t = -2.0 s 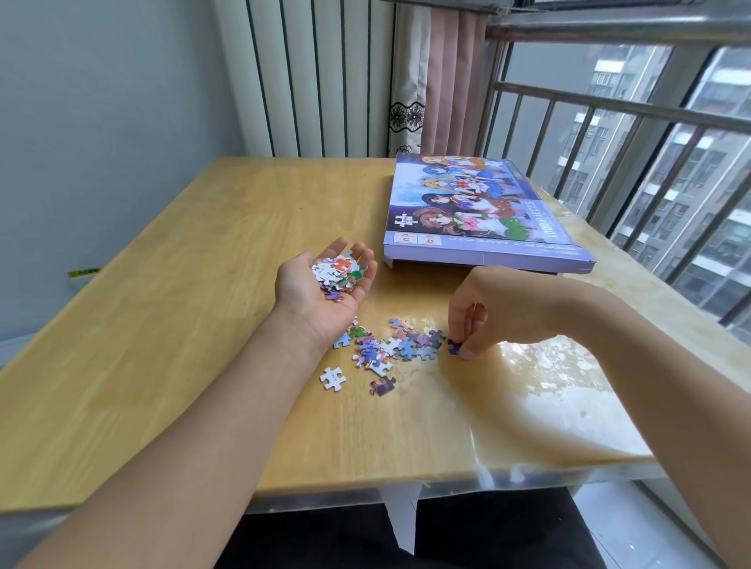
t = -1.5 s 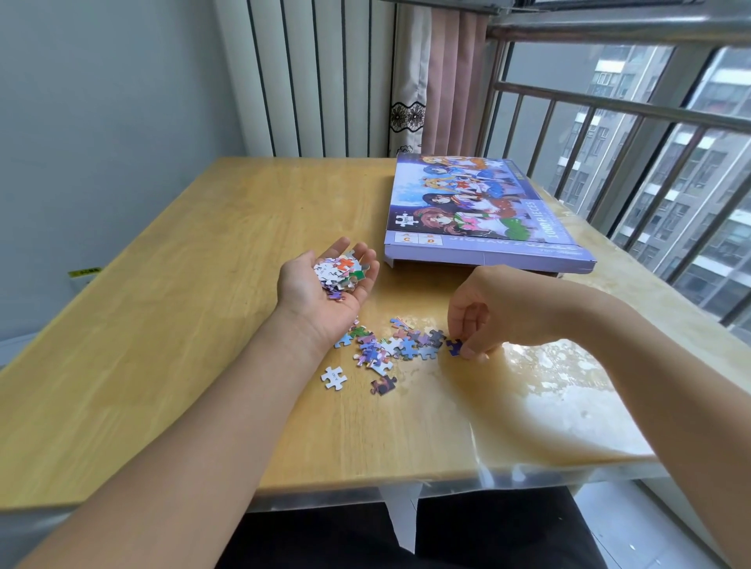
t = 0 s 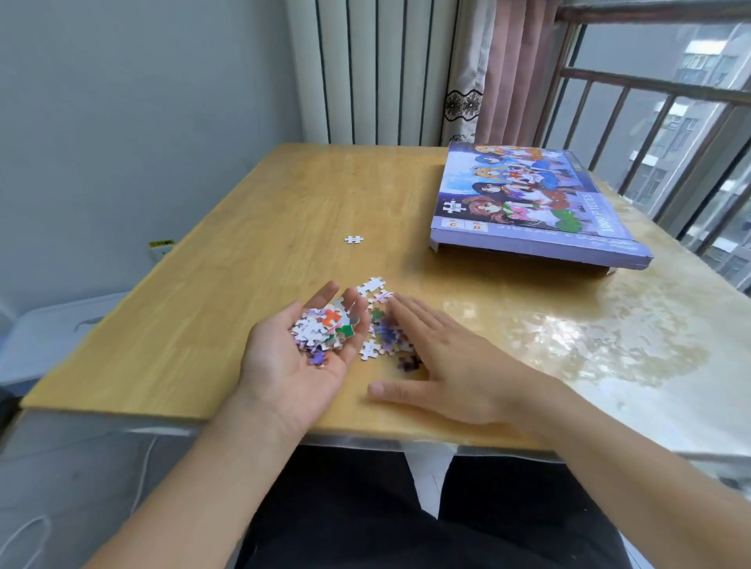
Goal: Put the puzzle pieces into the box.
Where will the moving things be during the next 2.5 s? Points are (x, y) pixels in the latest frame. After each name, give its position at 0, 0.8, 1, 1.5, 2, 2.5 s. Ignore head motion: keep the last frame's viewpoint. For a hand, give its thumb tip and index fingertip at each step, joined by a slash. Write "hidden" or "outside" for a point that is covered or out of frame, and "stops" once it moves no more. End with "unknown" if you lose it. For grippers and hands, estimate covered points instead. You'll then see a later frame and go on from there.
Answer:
purple puzzle box: (526, 204) (526, 204) (526, 204) (512, 177) (524, 109) (525, 101)
handful of mostly white puzzle pieces: (322, 330) (333, 305) (381, 290) (457, 265) hidden hidden
pile of colorful puzzle pieces: (388, 332) (413, 332) stops
left hand: (305, 303)/(344, 287) (310, 289)/(346, 269) (363, 272)/(391, 253) (434, 249)/(467, 236) (465, 102)/(469, 81) (452, 86)/(467, 77)
right hand: (371, 391)/(387, 289) (387, 292)/(397, 287) (382, 259)/(389, 248) (581, 202)/(566, 206) (600, 80)/(586, 97) (600, 68)/(603, 75)

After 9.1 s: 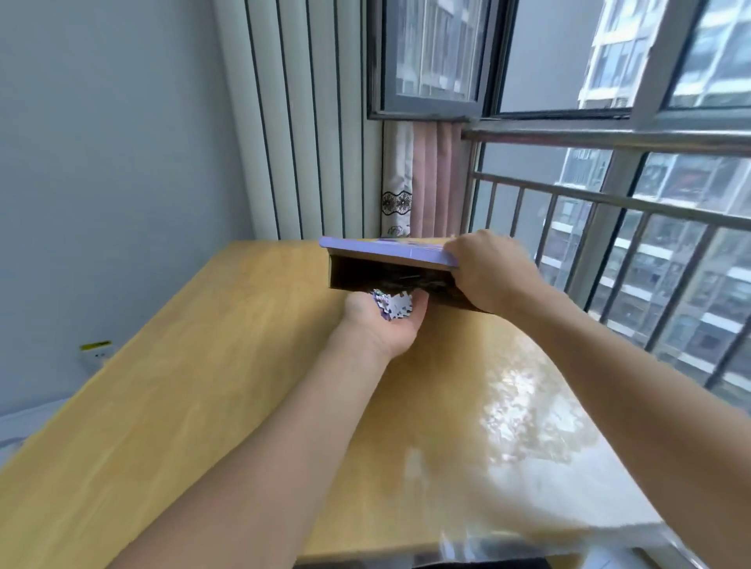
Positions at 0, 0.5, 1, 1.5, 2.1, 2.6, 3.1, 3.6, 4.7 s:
purple puzzle box: (408, 267) (411, 235) (389, 252) (393, 254) (405, 276) stops
left hand: (376, 295)/(396, 276) (376, 224)/(395, 216) (360, 246)/(375, 237) (359, 264)/(361, 253) (355, 354)/(363, 353) (363, 386)/(376, 373) (384, 384)/(395, 374) (401, 421)/(412, 415) outside
right hand: (469, 267)/(463, 273) (464, 214)/(464, 224) (449, 245)/(445, 247) (426, 266)/(426, 271) (400, 391)/(401, 358) (396, 414)/(401, 407) (399, 409)/(402, 403) (412, 434)/(412, 438) outside

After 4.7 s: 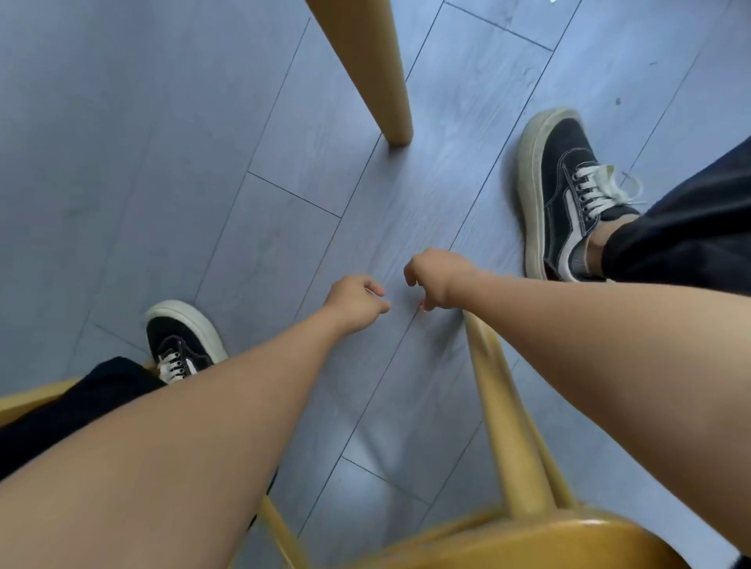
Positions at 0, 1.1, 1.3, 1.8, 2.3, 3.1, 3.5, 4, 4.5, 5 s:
single pinkish puzzle piece: (421, 309) hidden hidden (405, 282) hidden hidden hidden hidden hidden hidden
left hand: (387, 304)/(381, 296) (402, 311)/(394, 304) (402, 310)/(393, 303) (386, 290)/(375, 283) unknown
right hand: (427, 305)/(414, 278) (421, 297)/(422, 296) (418, 298)/(420, 298) (411, 290)/(404, 286) unknown

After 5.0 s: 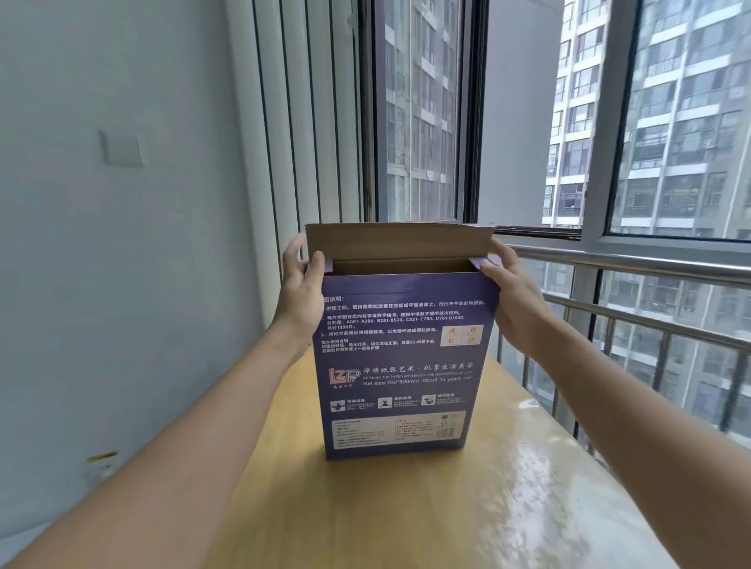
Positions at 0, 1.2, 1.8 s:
purple puzzle box: (400, 350) (395, 368) (395, 371)
left hand: (316, 251)/(304, 234) (321, 251)/(324, 253) (334, 280)/(332, 258)
right hand: (482, 263)/(479, 239) (468, 246)/(468, 259) (455, 282)/(454, 260)

